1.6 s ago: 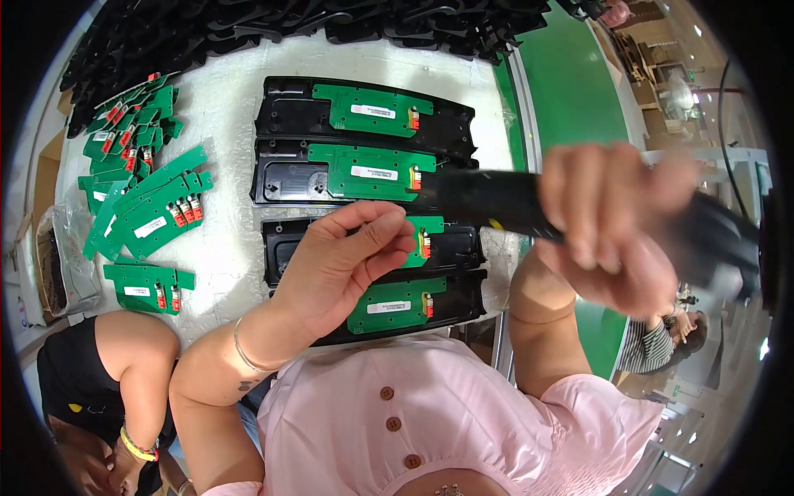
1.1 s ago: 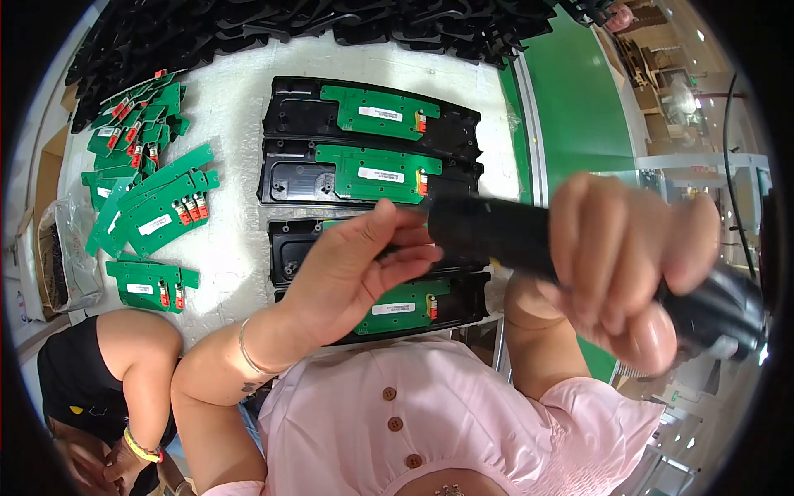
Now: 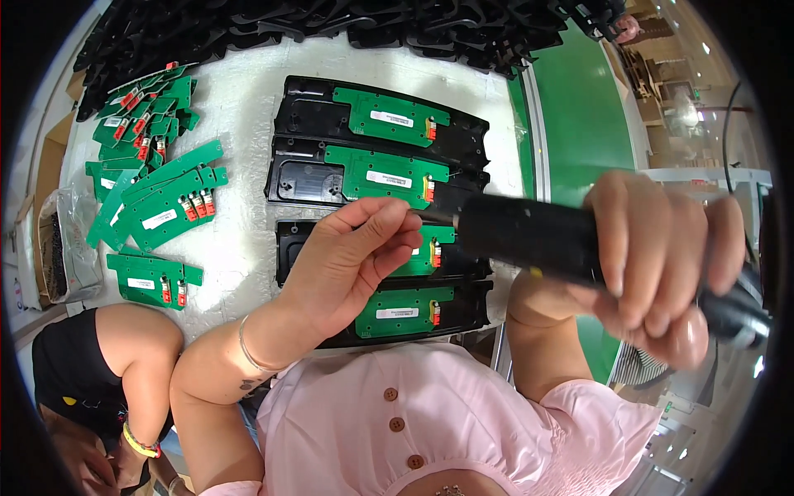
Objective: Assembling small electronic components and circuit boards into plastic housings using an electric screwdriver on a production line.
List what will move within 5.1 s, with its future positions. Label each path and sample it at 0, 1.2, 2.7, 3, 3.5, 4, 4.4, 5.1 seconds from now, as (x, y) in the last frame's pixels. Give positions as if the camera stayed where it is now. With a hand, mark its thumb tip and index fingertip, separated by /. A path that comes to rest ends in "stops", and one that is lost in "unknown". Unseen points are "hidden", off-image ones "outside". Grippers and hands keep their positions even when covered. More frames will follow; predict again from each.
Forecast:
black corded electric screwdriver: (608, 252) (582, 135) (489, 122) (480, 126) (568, 329) (557, 327) (463, 61) (407, 27)
handful of small black screws: hidden hidden hidden hidden hidden hidden (363, 283) (317, 273)
left hand: (387, 209)/(403, 209) (408, 225)/(421, 231) (354, 272)/(375, 279) (321, 246)/(340, 239) (315, 227)/(340, 234) (321, 232)/(349, 243) (347, 244)/(394, 239) (342, 256)/(361, 251)
right hand: (662, 321)/(718, 265) (549, 125)/(552, 102) (423, 134)/(423, 89) (414, 143)/(424, 97) (619, 445)/(708, 358) (617, 470)/(706, 357) (420, 59)/(405, 16) (342, 56)/(342, 32)

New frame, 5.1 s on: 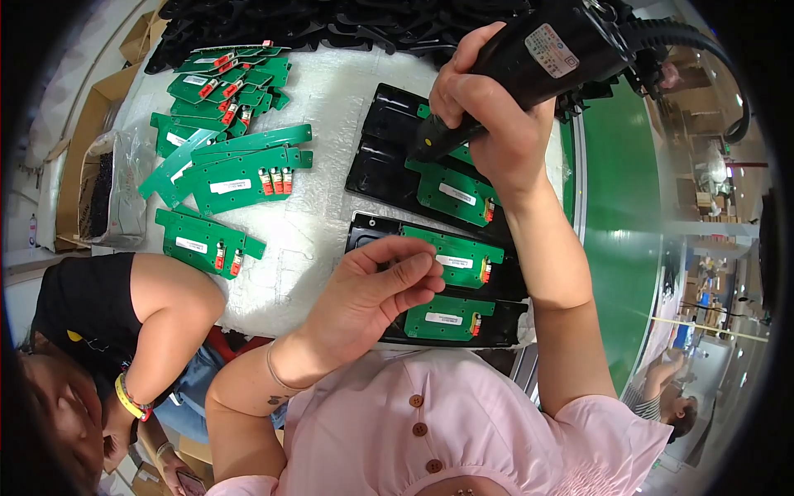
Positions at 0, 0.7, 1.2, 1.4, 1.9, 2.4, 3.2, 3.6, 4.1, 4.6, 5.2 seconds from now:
black corded electric screwdriver: (515, 74) (597, 349) (602, 367) (601, 361) (587, 288) (575, 258) (626, 354) (627, 364) (626, 376) (652, 253) (584, 223)
handful of small black screws: (386, 265) (431, 309) (433, 319) (438, 312) (448, 342) (420, 326) hidden hidden hidden hidden (392, 325)
left hand: (413, 253)/(428, 253) (430, 265)/(447, 278) (433, 270)/(447, 295) (440, 267)/(450, 288) (451, 301)/(482, 309) (449, 323)/(465, 321) (391, 255)/(403, 257) (405, 244)/(420, 247) (409, 252)/(417, 252) (440, 314)/(448, 325) (414, 322)/(426, 315)
right hand: (461, 84)/(462, 63) (629, 436)/(680, 378) (626, 451)/(679, 399) (628, 439)/(674, 395) (588, 296)/(613, 238) (527, 250)/(539, 211) (596, 388)/(640, 359) (598, 396)/(636, 362) (597, 435)/(605, 389) (634, 248)/(639, 193) (556, 221)/(554, 173)

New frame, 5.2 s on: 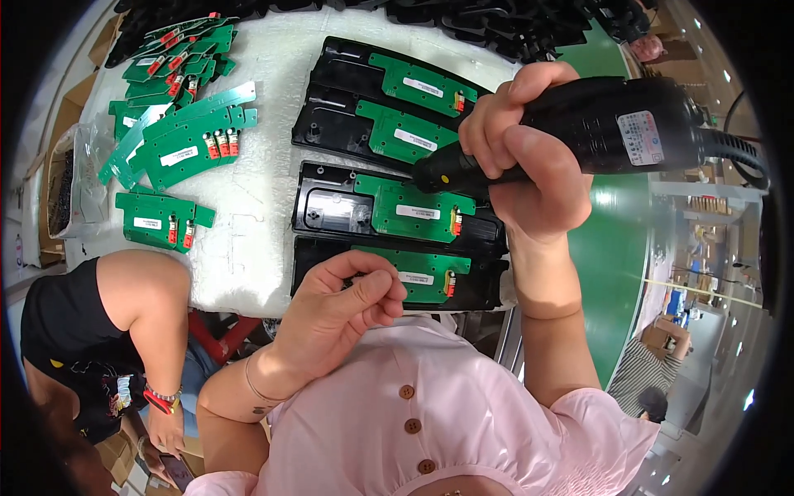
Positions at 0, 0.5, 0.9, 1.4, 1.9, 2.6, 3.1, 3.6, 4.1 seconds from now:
black corded electric screwdriver: (558, 134) (547, 123) (595, 317) (511, 115) (487, 97) (585, 327) (534, 208) (524, 218) (564, 302)
handful of small black screws: (351, 280) (360, 287) (367, 293) (376, 299) (339, 275) (365, 298) (383, 313) (353, 291) hidden
left hand: (376, 275)/(389, 267) (379, 262)/(391, 250) (378, 237)/(400, 235) (376, 263)/(414, 257) (373, 269)/(387, 256) (375, 240)/(398, 239) (379, 283)/(411, 279) (378, 280)/(392, 280) (369, 254)/(388, 254)
right hand: (524, 132)/(514, 81) (496, 142)/(504, 102) (638, 423)/(700, 365) (452, 124)/(443, 56) (389, 124)/(404, 83) (627, 439)/(689, 379) (503, 207)/(499, 129) (453, 220)/(472, 160) (610, 371)/(664, 298)

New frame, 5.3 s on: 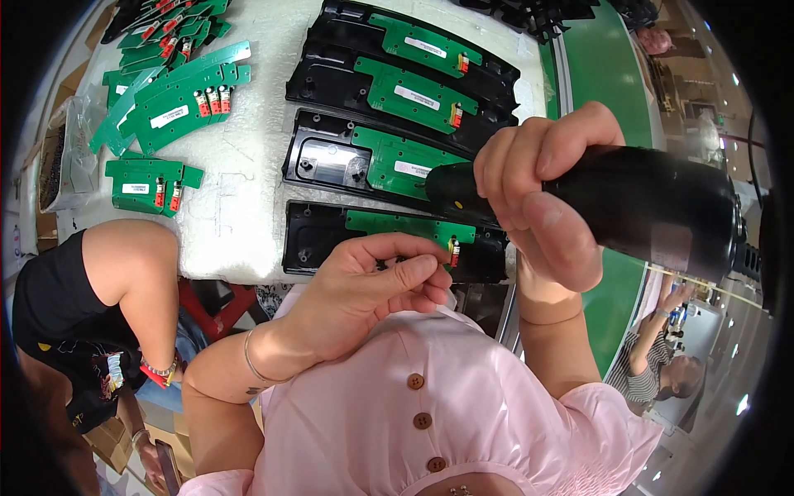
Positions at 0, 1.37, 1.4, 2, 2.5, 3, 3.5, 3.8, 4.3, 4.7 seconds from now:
black corded electric screwdriver: (583, 198) (618, 198) (618, 198) (612, 203) (632, 314) (613, 175) (588, 137) (626, 182) (629, 296) (629, 282)
handful of small black screws: (390, 262) (413, 303) (413, 303) hidden hidden (431, 266) (393, 238) (403, 237) (420, 236) (434, 235)
left hand: (421, 256)/(439, 256) (421, 272)/(444, 278) (425, 280)/(447, 285) (433, 272)/(448, 264) (432, 216)/(452, 222) (435, 226)/(470, 235) (426, 230)/(438, 242) (422, 207)/(440, 212) (429, 191)/(448, 208) (430, 178)/(450, 200)
right hand: (531, 197)/(555, 148) (604, 193)/(609, 132) (603, 192)/(609, 133) (574, 197)/(588, 162) (656, 427)/(709, 376) (602, 168)/(614, 118) (552, 130)/(557, 95) (619, 184)/(645, 132) (659, 404)/(706, 356) (668, 387)/(711, 331)

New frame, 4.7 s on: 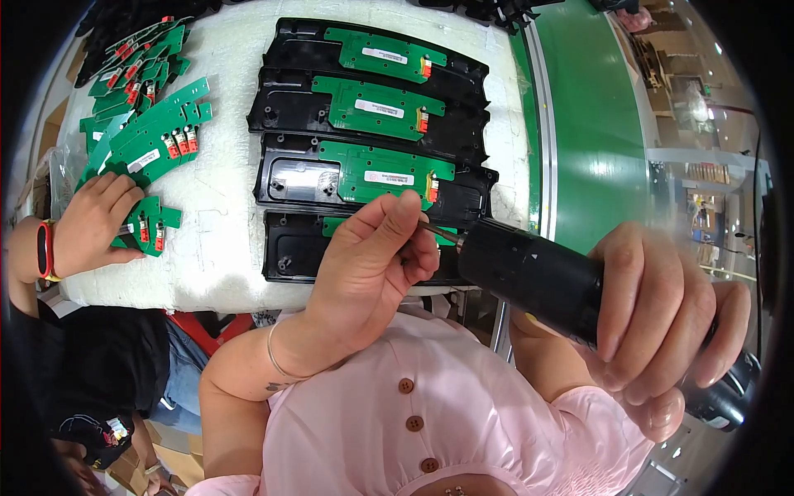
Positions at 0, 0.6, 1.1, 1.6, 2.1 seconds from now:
black corded electric screwdriver: (608, 304) (570, 120) (559, 100) (612, 301) (623, 264)
handful of small black screws: (406, 257) (411, 285) (377, 249) (402, 259) (427, 268)
left hand: (396, 199)/(421, 218) (422, 246)/(445, 256) (412, 237)/(425, 228) (407, 214)/(428, 219) (438, 227)/(462, 233)
right hand: (647, 420)/(702, 355) (550, 111)/(543, 65) (528, 103)/(527, 61) (653, 416)/(705, 367) (673, 331)/(708, 281)

